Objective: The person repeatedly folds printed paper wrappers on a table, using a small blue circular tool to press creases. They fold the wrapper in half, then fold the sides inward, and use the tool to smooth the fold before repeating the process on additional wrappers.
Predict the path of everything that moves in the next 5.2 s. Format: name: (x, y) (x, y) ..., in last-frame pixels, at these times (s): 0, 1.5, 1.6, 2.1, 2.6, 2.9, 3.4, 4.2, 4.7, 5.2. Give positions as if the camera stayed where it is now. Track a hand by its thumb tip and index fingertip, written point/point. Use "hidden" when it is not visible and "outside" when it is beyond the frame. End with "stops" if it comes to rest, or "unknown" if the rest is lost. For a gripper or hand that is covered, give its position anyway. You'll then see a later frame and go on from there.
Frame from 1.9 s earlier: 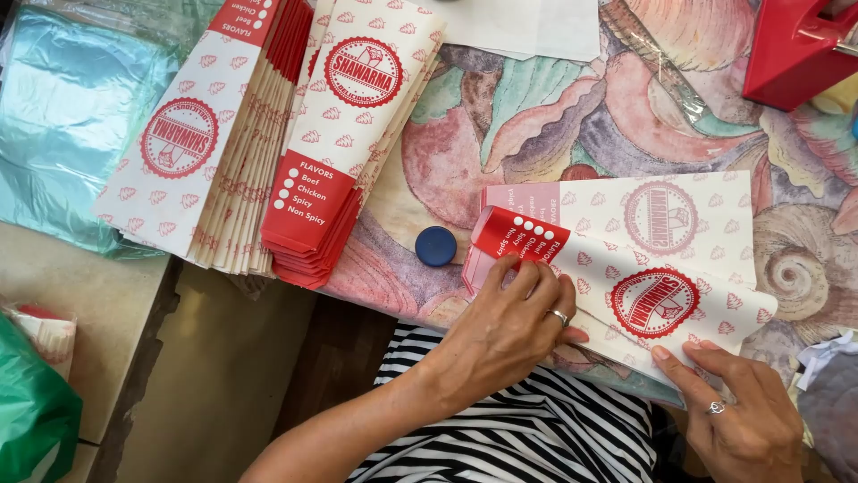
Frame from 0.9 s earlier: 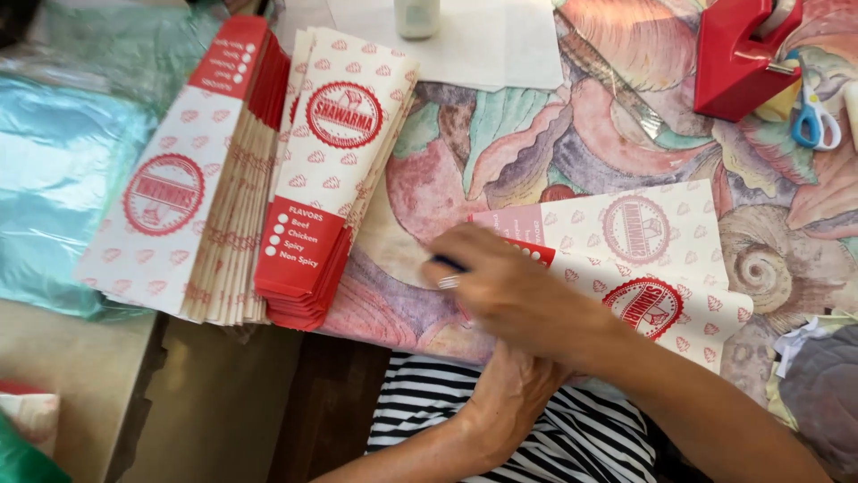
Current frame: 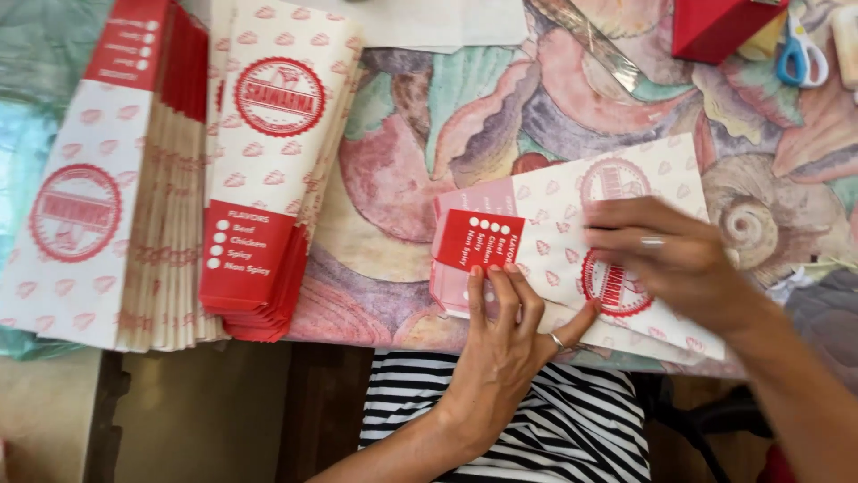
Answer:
small round blue cap: hidden (781, 296) (771, 295) (800, 291) (800, 291) (800, 291) (800, 291) (783, 289) (613, 230) (671, 241)
red and white shawarma wrapper: (574, 266) (587, 269) (591, 269) (613, 269) (620, 272) (606, 270) (597, 270) (590, 271) (583, 273) (575, 271)
left hand: (532, 324)/(603, 300) (518, 324)/(605, 307) (559, 341)/(612, 309) (583, 368)/(621, 301) (593, 353)/(594, 294) (534, 326)/(610, 308) (538, 328)/(611, 312) (549, 336)/(610, 314) (554, 334)/(604, 312) (553, 333)/(603, 311)
right hand: (600, 262)/(588, 239) (761, 303)/(780, 296) (756, 300)/(748, 292) (699, 346)/(705, 343) (696, 344)/(706, 344) (696, 353)/(700, 346) (727, 336)/(743, 318) (752, 300)/(767, 285) (614, 242)/(589, 238) (565, 254)/(551, 237)

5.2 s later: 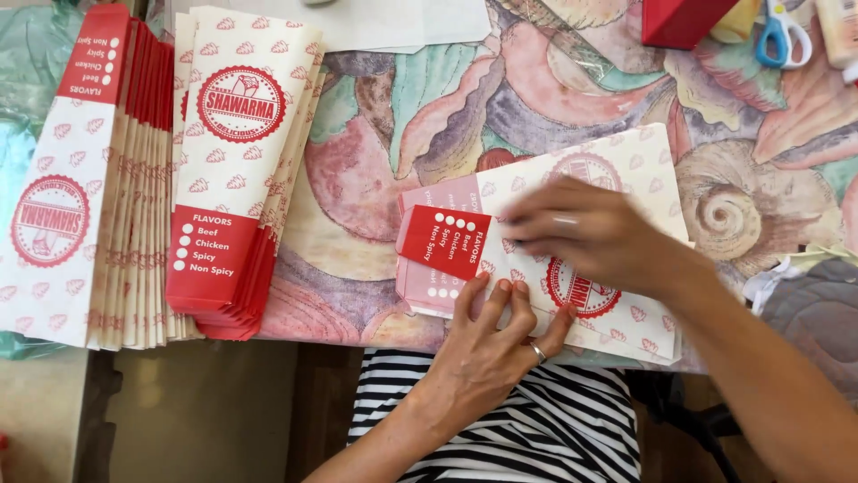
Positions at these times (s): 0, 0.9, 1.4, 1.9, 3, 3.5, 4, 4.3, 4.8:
small round blue cap: (637, 235) (735, 249) (740, 249) (739, 246) (762, 252) stops
red and white shawarma wrapper: (536, 268) (554, 274) (516, 217) (236, 147) (234, 159) stops
red and white shawarma wrapper: (523, 188) (523, 188) (523, 188) (523, 188) (551, 241) (560, 241) stops
left hand: (522, 332)/(567, 309) (541, 310)/(546, 305) (493, 209)/(554, 174) (296, 154)/(223, 184) (424, 318)/(416, 235) (436, 319)/(423, 261) (446, 319)/(424, 260) stops
right hand: (525, 252)/(508, 234) (724, 256)/(731, 233) (729, 256)/(745, 223) (730, 251)/(730, 232) (650, 366)/(684, 310) (645, 369)/(700, 307) (565, 339)/(578, 329) (570, 335)/(575, 327) (571, 334)/(576, 327)

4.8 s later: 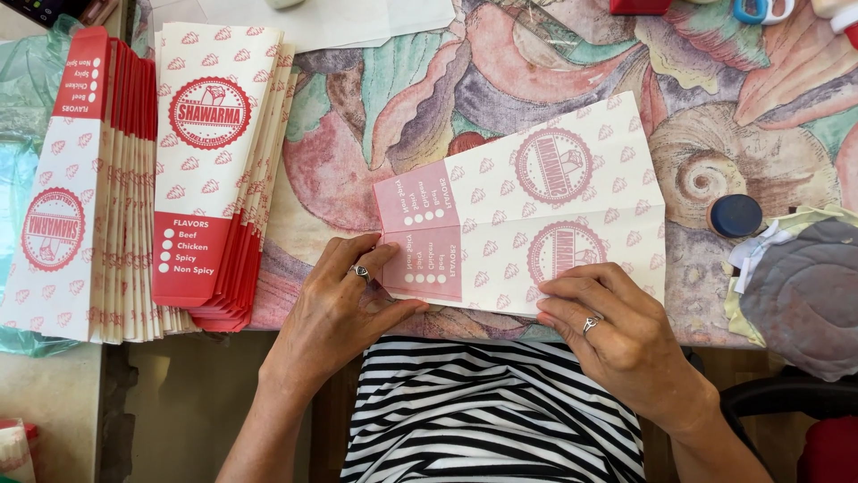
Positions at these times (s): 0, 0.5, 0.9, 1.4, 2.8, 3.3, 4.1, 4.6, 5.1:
left hand: (421, 305)/(392, 245) (422, 306)/(390, 248) (422, 300)/(391, 249) (423, 294)/(390, 252) (405, 282)/(398, 275) (406, 279)/(398, 276) (422, 318)/(444, 288) (478, 345)/(485, 293) (482, 371)/(533, 296)
right hand: (538, 309)/(543, 302) (537, 309)/(542, 302) (535, 313)/(542, 304) (527, 302)/(530, 298) (469, 283)/(486, 299) (472, 283)/(484, 287) (501, 301)/(522, 299) (523, 296)/(540, 294) (570, 307)/(588, 302)

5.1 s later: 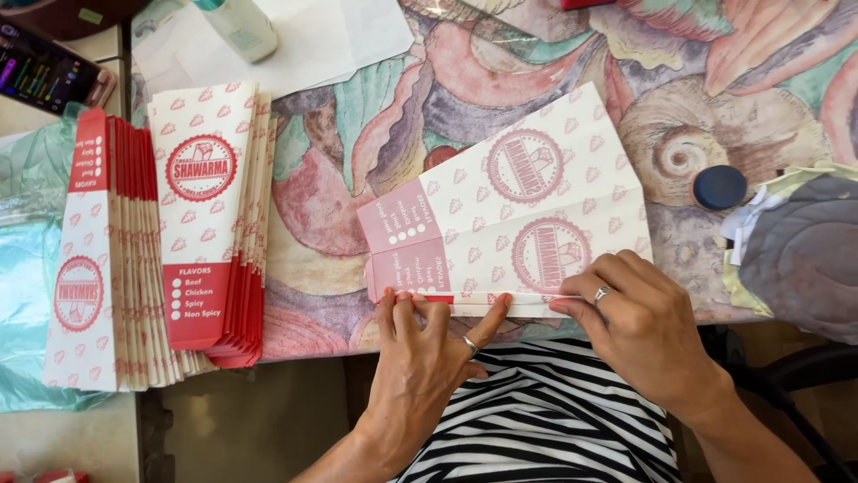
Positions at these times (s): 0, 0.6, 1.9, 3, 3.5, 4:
small round blue cap: (720, 186) (720, 186) (671, 227) (570, 312) (444, 298) (436, 298)
red and white shawarma wrapper: (505, 219) (502, 220) (501, 223) (500, 222) (489, 221) (484, 223)
left hand: (484, 374)/(514, 295) (483, 374)/(524, 295) (485, 369)/(520, 296) (433, 324)/(519, 295) (472, 331)/(437, 297) (468, 328)/(449, 301)
right hand: (552, 302)/(569, 294) (551, 295)/(558, 286) (649, 249)/(668, 226) (555, 336)/(555, 308) (433, 318)/(430, 280) (436, 311)/(425, 272)

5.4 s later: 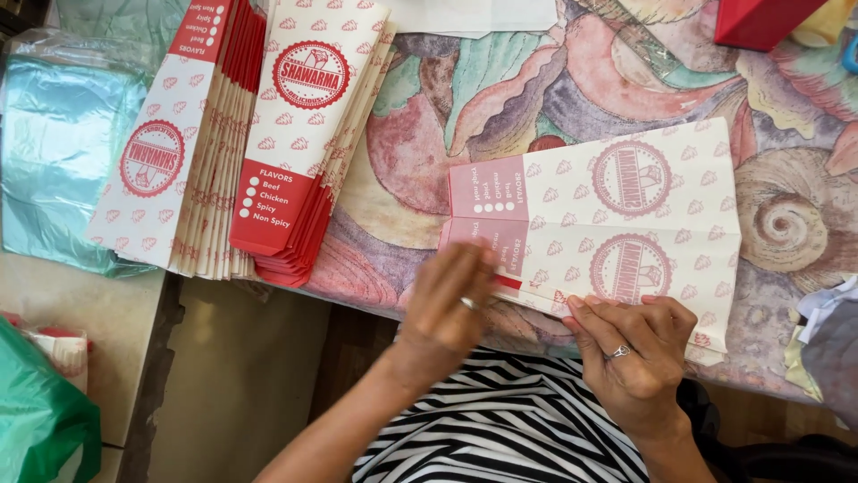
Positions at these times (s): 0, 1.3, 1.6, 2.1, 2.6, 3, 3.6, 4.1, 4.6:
red and white shawarma wrapper: (593, 224) (597, 229) (609, 214) (609, 216) (599, 221) (606, 247) stops
left hand: (483, 283)/(493, 260) (546, 331)/(560, 316) (564, 332)/(561, 313) (585, 332)/(566, 277) (584, 327)/(565, 276) (586, 324)/(565, 284) (579, 319)/(564, 294) (490, 256)/(509, 242) (492, 256)/(510, 244)
right hand: (567, 312)/(573, 303) (585, 295)/(579, 299) (587, 276)/(584, 290) (603, 129)/(603, 130) (606, 217)/(629, 195) (585, 281)/(578, 273) (572, 274)/(574, 272) (570, 273)/(579, 276) (653, 311)/(653, 308)

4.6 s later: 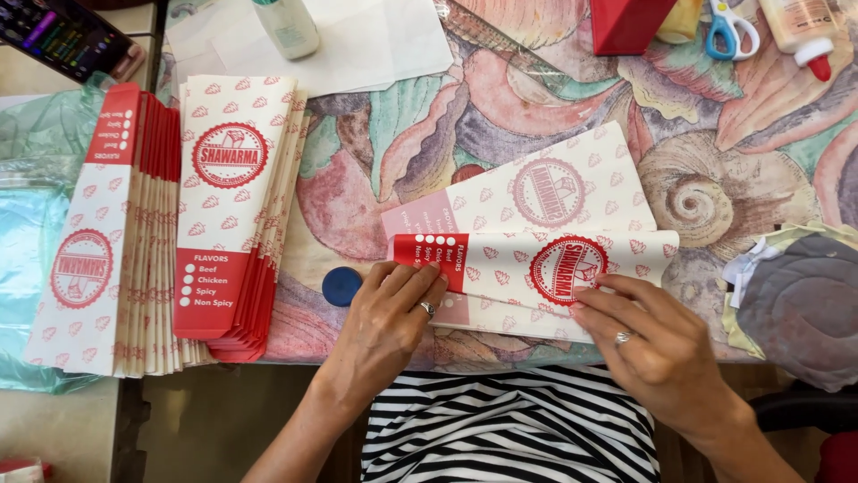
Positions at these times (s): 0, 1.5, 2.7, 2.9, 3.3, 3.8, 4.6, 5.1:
small round blue cap: (342, 286) (342, 286) (327, 293) (379, 285) (491, 269) (650, 245) (639, 233) (516, 236)
red and white shawarma wrapper: (532, 268) (533, 275) (549, 271) (555, 259) (544, 261) (525, 269) (523, 272) (521, 274)
left hand: (430, 293)/(442, 279) (444, 300)/(450, 314) (509, 357)/(513, 311) (524, 361)/(530, 317) (494, 333)/(527, 295) (480, 333)/(522, 298) (478, 337)/(526, 299) (531, 385)/(528, 297)
right hand: (581, 316)/(581, 313) (622, 333)/(613, 319) (308, 322)/(318, 311) (404, 286)/(383, 264) (412, 254)/(392, 241) (636, 266)/(631, 242) (625, 261)/(620, 231) (510, 265)/(500, 249)

